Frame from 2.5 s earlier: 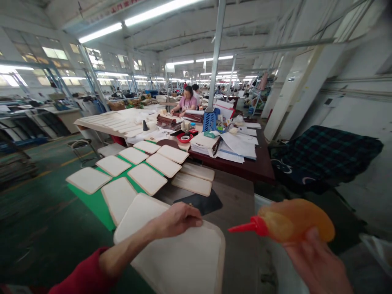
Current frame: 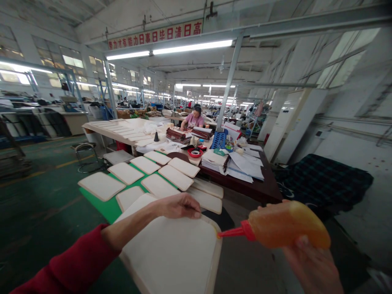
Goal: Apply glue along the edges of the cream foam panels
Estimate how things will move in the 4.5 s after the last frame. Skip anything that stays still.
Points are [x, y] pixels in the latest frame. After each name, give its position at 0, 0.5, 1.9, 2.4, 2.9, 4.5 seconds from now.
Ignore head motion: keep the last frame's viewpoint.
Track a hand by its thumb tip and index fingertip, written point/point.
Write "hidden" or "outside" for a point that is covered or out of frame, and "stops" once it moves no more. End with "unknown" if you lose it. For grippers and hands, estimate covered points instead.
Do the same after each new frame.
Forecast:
amber glue bottle with red nozzle: [283, 225] [273, 228] [269, 231] [275, 234] [270, 227] [241, 220]
cream foam panel: [170, 247] [159, 249] [164, 237] [161, 237] [164, 235] [156, 248]
left hand: [205, 219]/[193, 222] [193, 212]/[183, 217] [192, 197]/[182, 204] [185, 190]/[176, 198] [178, 187]/[172, 195] [172, 193]/[169, 199]
right hand: [289, 230]/[283, 215] [275, 233]/[279, 209] [272, 233]/[278, 213] [280, 240]/[283, 217] [272, 232]/[283, 219] [241, 224]/[252, 218]

